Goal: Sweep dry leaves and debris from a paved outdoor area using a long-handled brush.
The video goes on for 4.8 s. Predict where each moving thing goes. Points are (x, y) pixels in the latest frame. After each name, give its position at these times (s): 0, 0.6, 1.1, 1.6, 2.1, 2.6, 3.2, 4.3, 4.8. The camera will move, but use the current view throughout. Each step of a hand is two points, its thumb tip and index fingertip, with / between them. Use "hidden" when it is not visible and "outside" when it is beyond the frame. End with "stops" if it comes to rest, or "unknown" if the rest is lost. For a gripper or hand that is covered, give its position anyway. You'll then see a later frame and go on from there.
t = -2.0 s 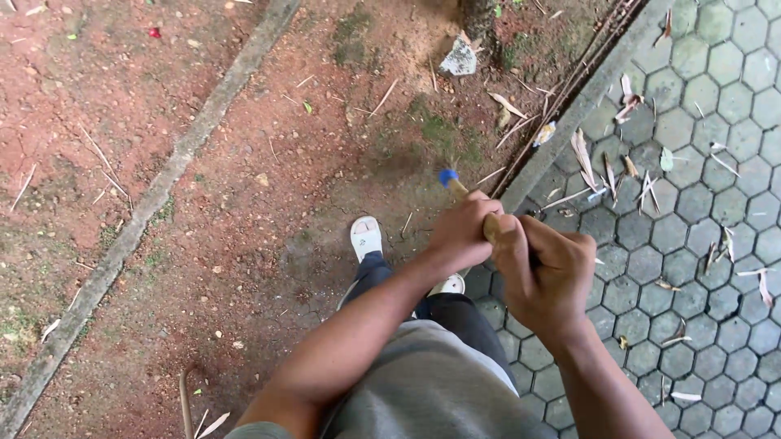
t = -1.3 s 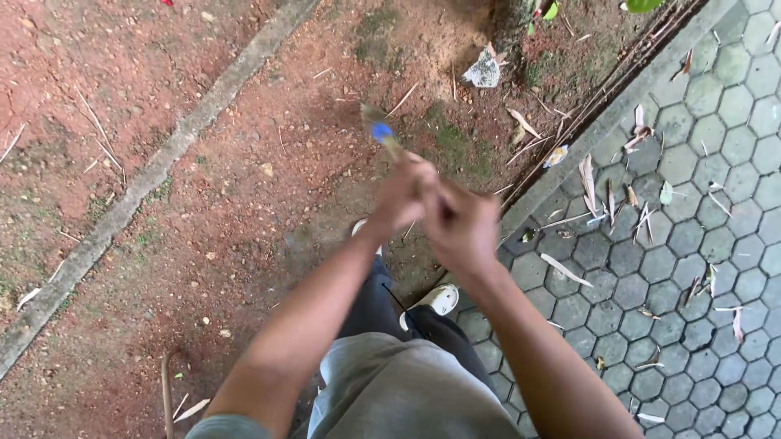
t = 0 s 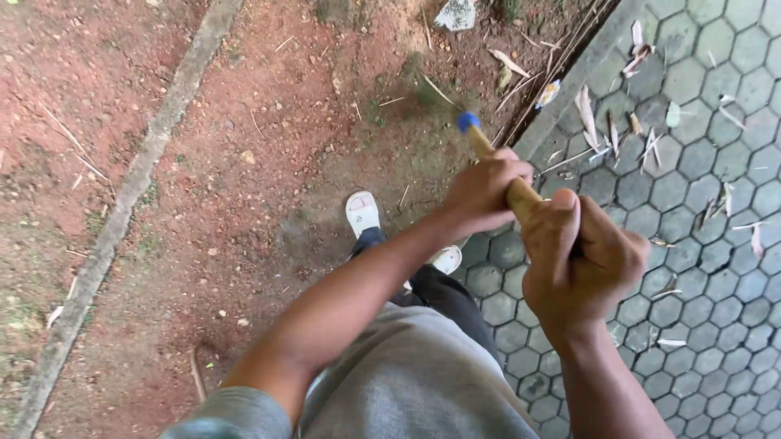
left hand: (525, 207)/(520, 191) (542, 238)/(542, 222) (489, 172)/(480, 166) (561, 231)/(564, 215) (497, 116)/(490, 122) (534, 188)/(535, 170) (606, 302)/(619, 285) (605, 313)/(607, 306) (620, 358)/(625, 345)
right hand: (569, 190)/(543, 232) (589, 244)/(568, 275) (516, 191)/(508, 212) (680, 221)/(635, 253) (519, 117)/(505, 134) (632, 183)/(592, 208) (744, 327)/(690, 344) (689, 368)/(675, 379) (758, 436)/outside

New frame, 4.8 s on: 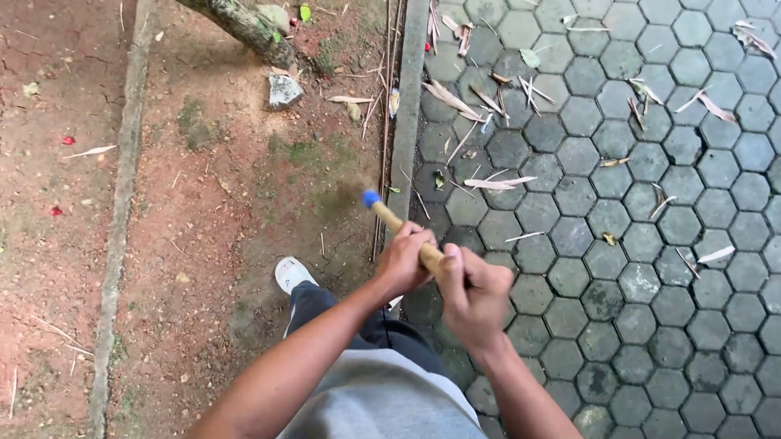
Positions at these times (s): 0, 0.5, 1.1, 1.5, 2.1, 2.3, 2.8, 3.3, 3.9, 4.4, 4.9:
narrow tan dry leaf: (350, 100) (350, 100) (350, 100) (350, 100) (350, 100) (350, 100) (350, 100) (350, 100) (350, 100) outside hidden
left hand: (437, 264)/(430, 248) (476, 273)/(473, 256) (383, 327)/(374, 313) (377, 356)/(374, 341) (442, 291)/(442, 278) (445, 280)/(441, 263) (491, 237)/(483, 224) (432, 185)/(425, 170) (387, 91)/(384, 86) (381, 54)/(380, 44) (418, 71)/(416, 55)
right hand: (455, 246)/(448, 276) (477, 266)/(470, 296) (336, 335)/(341, 365) (300, 408)/(312, 432) (420, 300)/(428, 331) (437, 279)/(443, 307) (494, 230)/(505, 259) (454, 151)/(447, 178) (386, 40)/(391, 69) outside outside

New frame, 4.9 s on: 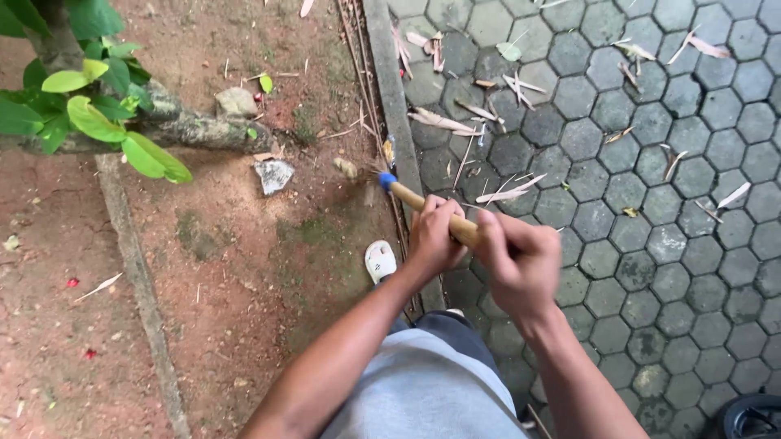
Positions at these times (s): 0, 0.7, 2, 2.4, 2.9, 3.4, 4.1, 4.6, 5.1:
yellow and white wrapper: (388, 151) hidden (405, 188) (390, 196) (371, 192) (371, 205) (350, 200) (341, 209) (333, 243)
left hand: (465, 234)/(459, 220) (469, 246)/(463, 233) (526, 287)/(526, 263) (457, 273)/(449, 259) (447, 241)/(443, 232) (460, 261)/(462, 244) (453, 253)/(446, 232) (445, 265)/(439, 244) (435, 275)/(426, 264)
right hand: (486, 215)/(487, 254) (470, 239)/(477, 265) (547, 275)/(542, 309) (484, 298)/(489, 321) (446, 267)/(457, 286) (512, 260)/(504, 300) (450, 258)/(455, 291) (468, 271)/(461, 316) (433, 282)/(441, 324)

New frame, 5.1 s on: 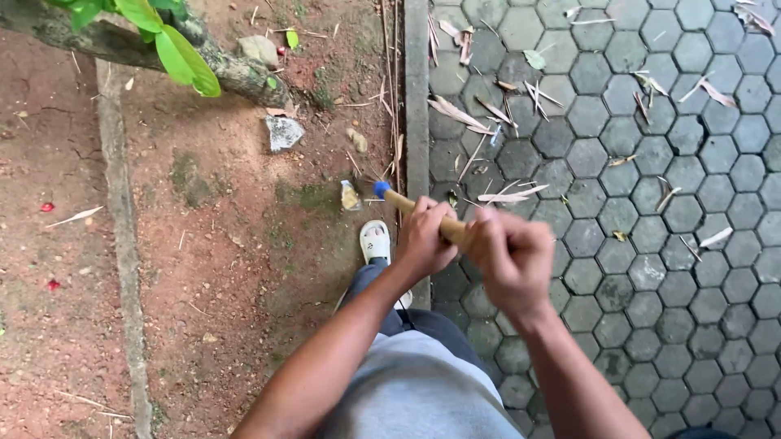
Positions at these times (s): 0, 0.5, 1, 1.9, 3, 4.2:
yellow and white wrapper: (350, 195) (331, 231) stops
left hand: (456, 235)/(451, 221) (433, 152)/(433, 150) (502, 165)/(488, 151) (478, 123)/(452, 125) (497, 211)/(488, 205) (552, 197)/(546, 186)
right hand: (484, 211)/(482, 258) (426, 148)/(428, 173) (532, 107)/(512, 158) (503, 103)/(494, 152) (529, 198)/(533, 239) (690, 164)/(687, 223)

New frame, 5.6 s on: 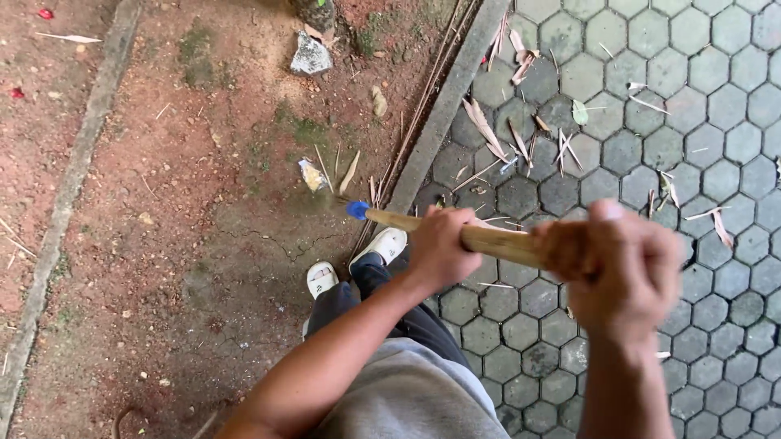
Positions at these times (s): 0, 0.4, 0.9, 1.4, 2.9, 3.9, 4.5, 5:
yellow and white wrapper: (312, 174) (312, 174) (312, 174) (233, 264) (431, 244) stops
narrow tan dry leaf: (349, 172) (340, 176) (340, 176) (326, 189) (468, 245) stops
left hand: (475, 242)/(470, 234) (455, 183)/(447, 173) (375, 282)/(374, 271) (312, 318)/(308, 304) (371, 342)/(371, 332) (427, 420)/(430, 411) (421, 405)/(426, 398) outside
right hand: (613, 205)/(594, 272) (451, 191)/(449, 226) (441, 327)/(420, 388) (253, 361)/(252, 387) (336, 410)/(327, 426) outside outside outside

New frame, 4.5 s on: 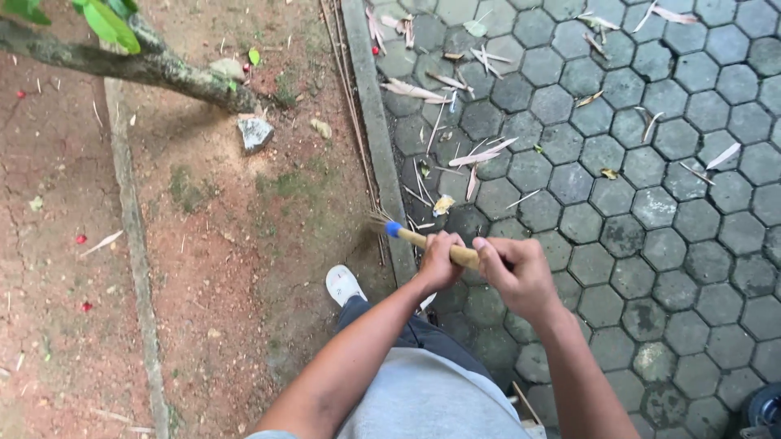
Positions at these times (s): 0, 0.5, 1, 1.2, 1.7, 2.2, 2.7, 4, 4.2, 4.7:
left hand: (465, 261)/(463, 251) (522, 263)/(526, 246) (543, 323)/(550, 308) (514, 321)/(532, 315) (458, 225)/(469, 219) (508, 251)/(522, 248) (469, 190)/(484, 185) (599, 234)/(603, 228) (619, 251)/(626, 247) (584, 222)/(589, 217)
right hand: (481, 247)/(492, 274) (577, 264)/(582, 297) (636, 301)/(613, 339) (571, 282)/(547, 300) (505, 183)/(484, 197) (562, 206)/(533, 214) (546, 173)/(524, 187) (670, 199)/(659, 220) (759, 244)/(733, 259) (670, 212)/(664, 234)

